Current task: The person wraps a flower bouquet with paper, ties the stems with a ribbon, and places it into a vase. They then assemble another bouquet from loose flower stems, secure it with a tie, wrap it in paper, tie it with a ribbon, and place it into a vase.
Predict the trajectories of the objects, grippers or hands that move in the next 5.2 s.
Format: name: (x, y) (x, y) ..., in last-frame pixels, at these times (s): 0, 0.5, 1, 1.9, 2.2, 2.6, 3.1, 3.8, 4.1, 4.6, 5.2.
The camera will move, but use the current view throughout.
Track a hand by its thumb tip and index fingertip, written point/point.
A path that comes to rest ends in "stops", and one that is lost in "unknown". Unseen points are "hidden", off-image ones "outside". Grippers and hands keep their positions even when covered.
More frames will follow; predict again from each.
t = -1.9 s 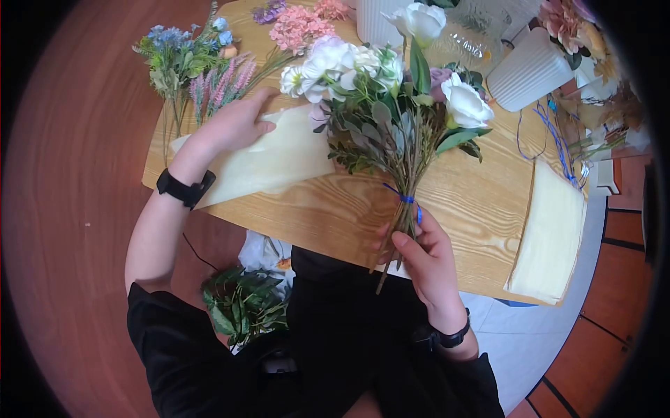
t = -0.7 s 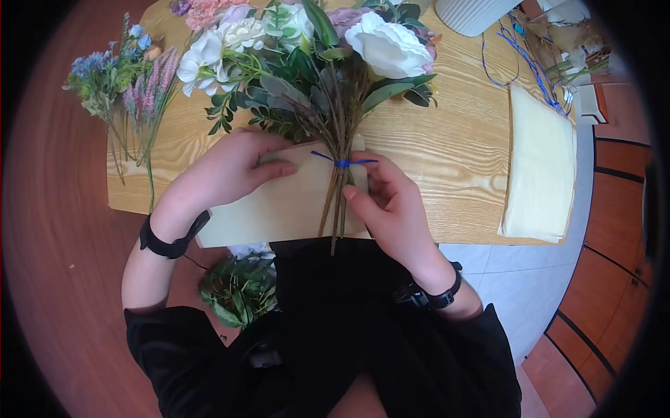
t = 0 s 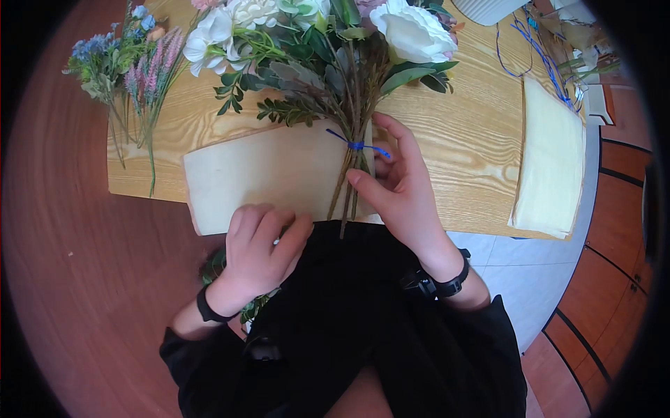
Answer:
tied bouquet of white and pink flowers: (340, 68) (330, 68) (330, 68) (330, 73) (326, 75) (323, 72) (325, 70) (330, 73) stops
folded cream wrapping paper: (278, 176) (249, 189) (269, 305) (256, 167) (257, 171) (261, 182) (250, 170) (263, 174) (301, 195) (290, 214) (302, 232)
left hand: (297, 235)/(306, 216) (250, 241)/(261, 216) (225, 299)/(231, 288) (331, 200)/(330, 150) (342, 198)/(320, 151) (345, 218)/(304, 159) (333, 211)/(325, 158) (339, 215)/(326, 154) (296, 185)/(305, 148) (304, 177)/(307, 169) (299, 165)/(299, 160)
right hand: (353, 177)/(376, 118) (381, 189)/(393, 142) (316, 308)/(306, 247) (343, 163)/(356, 171) (339, 146)/(353, 157) (328, 147)/(316, 155) (344, 144)/(317, 146) (366, 161)/(332, 142) (346, 186)/(338, 144) (348, 182)/(338, 151) (352, 181)/(327, 180)

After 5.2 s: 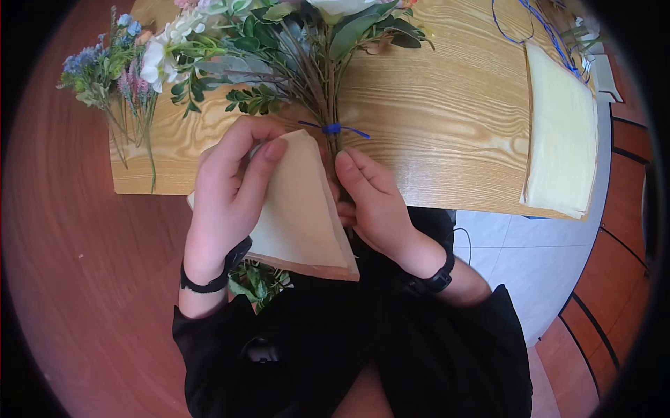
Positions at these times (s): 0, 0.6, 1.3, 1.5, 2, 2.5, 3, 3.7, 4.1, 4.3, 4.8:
tied bouquet of white and pink flowers: (312, 50) (310, 45) (299, 63) (303, 62) (354, 57) (329, 47) (322, 45) (302, 47) (296, 45) (295, 51) (289, 52)
folded cream wrapping paper: (288, 214) (299, 225) (289, 272) (293, 269) (310, 264) (312, 276) (303, 279) (300, 273) (298, 260) (317, 271) (288, 275)
left hand: (279, 145)/(279, 140) (282, 151)/(284, 151) (296, 187)/(318, 191) (303, 194)/(318, 197) (300, 197)/(302, 178) (313, 196)/(323, 186) (319, 189)/(334, 190) (313, 181)/(334, 180) (316, 177)/(334, 192) (325, 182)/(337, 188) (314, 183)/(338, 183)
right hand: (340, 158)/(315, 160) (338, 167)/(299, 147) (326, 189)/(309, 184) (328, 187)/(320, 187) (316, 172)/(306, 169) (314, 166)/(310, 162) (316, 173)/(304, 160) (306, 164)/(295, 162) (307, 158)/(295, 159) (309, 162)/(303, 165) (303, 166)/(297, 166)

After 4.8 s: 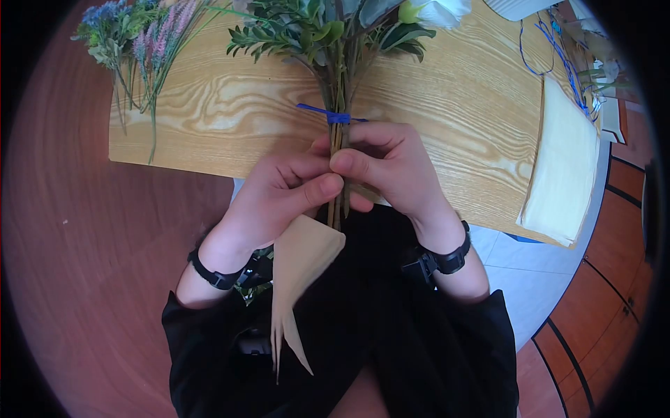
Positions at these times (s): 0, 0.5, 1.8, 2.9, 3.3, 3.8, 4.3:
tied bouquet of white and pink flowers: (337, 40) (352, 39) (341, 30) (356, 8) (359, 6) (353, 2) (354, 8)
folded cream wrapping paper: (298, 266) (291, 262) (308, 261) (509, 297) (481, 170) (395, 156) (396, 147)
left hand: (340, 175)/(360, 179) (339, 179)/(353, 194) (338, 151)/(347, 167) (342, 143)/(353, 160) (338, 141)/(349, 158) (335, 136)/(353, 144) (337, 142)/(353, 150)
right hand: (331, 155)/(322, 155) (333, 160)/(318, 154) (379, 182)/(375, 171) (603, 198)/(591, 163) (488, 79)/(491, 71) (362, 102)/(372, 99) (371, 84)/(379, 80)

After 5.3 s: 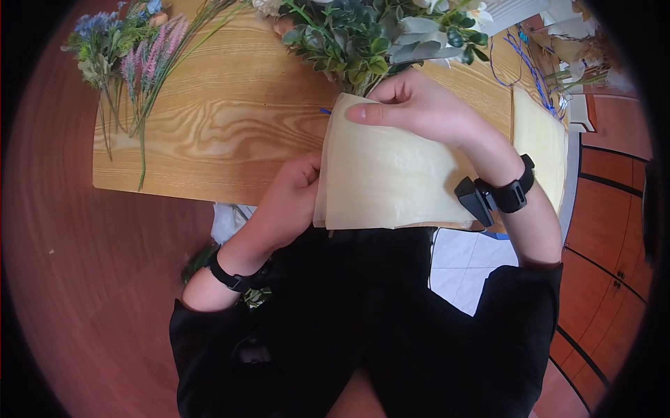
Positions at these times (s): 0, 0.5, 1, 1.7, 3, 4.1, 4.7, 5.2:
tied bouquet of white and pink flowers: (372, 44) (378, 50) (384, 51) (417, 61) (431, 72) (421, 71) (361, 35) (369, 36)
folded cream wrapping paper: (396, 176) (386, 186) (378, 189) (374, 191) (395, 206) (379, 204) (361, 172) (362, 189)
left hand: (344, 171)/(356, 175) (354, 188)/(357, 175) (345, 187)/(349, 174) (339, 188)/(338, 162) (347, 157)/(332, 129) (347, 169)/(349, 160) (316, 141)/(329, 138) (332, 139)/(335, 143)
right hand: (356, 120)/(368, 130) (347, 121)/(357, 131) (350, 123)/(342, 112) (357, 122)/(345, 97) (348, 125)/(347, 106) (346, 138)/(346, 120) (402, 156)/(393, 116) (357, 141)/(321, 113)

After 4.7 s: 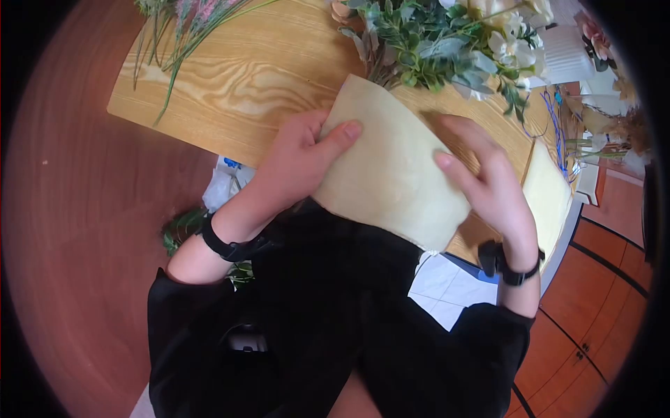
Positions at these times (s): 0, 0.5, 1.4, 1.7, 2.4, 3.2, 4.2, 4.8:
tied bouquet of white and pink flowers: (429, 47) (435, 51) (436, 54) (435, 59) (443, 62) (444, 59) (449, 50) (449, 51)
folded cream wrapping paper: (389, 169) (386, 185) (388, 194) (390, 192) (402, 188) (394, 178) (395, 166) (396, 169)
left hand: (359, 126)/(367, 129) (372, 130)/(371, 136) (370, 135)/(375, 142) (370, 136)/(371, 142) (374, 137)/(372, 144) (356, 150)/(359, 141) (339, 138)/(341, 134) (341, 140)/(342, 135)
right hand: (431, 166)/(431, 128) (395, 139)/(371, 102) (392, 137)/(378, 111) (390, 130)/(388, 119) (407, 128)/(377, 106) (395, 120)/(382, 109) (406, 108)/(385, 92) (404, 107)/(387, 92)

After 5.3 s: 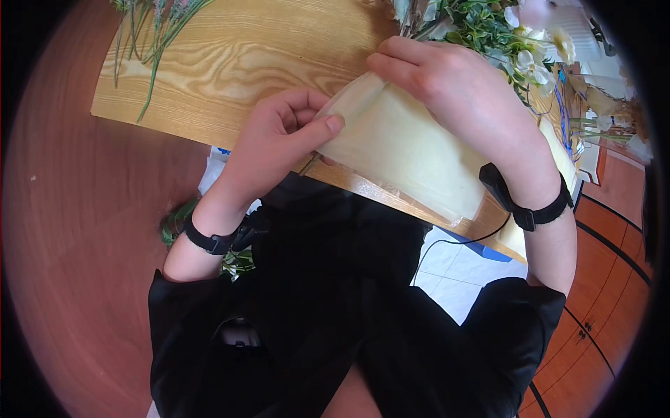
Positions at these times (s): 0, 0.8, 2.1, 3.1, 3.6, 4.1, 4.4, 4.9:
tied bouquet of white and pink flowers: (461, 25) (462, 26) (471, 27) (450, 26) (414, 13) outside outside (570, 54)
folded cream wrapping paper: (406, 146) (405, 148) (399, 141) (420, 161) (465, 148) (478, 117) (466, 62) (309, 73)
left hand: (339, 119)/(344, 116) (326, 136)/(332, 105) (266, 111)/(268, 82) (376, 82)/(354, 82) (373, 98)/(354, 106) (384, 100)/(366, 97) (405, 114)/(386, 100) (438, 152)/(410, 150)
right hand: (415, 81)/(396, 67) (408, 82)/(391, 68) (410, 68)/(401, 61) (405, 78)/(389, 69) (394, 117)/(397, 82) (383, 79)/(398, 103) (409, 73)/(422, 120) (447, 94)/(448, 90)

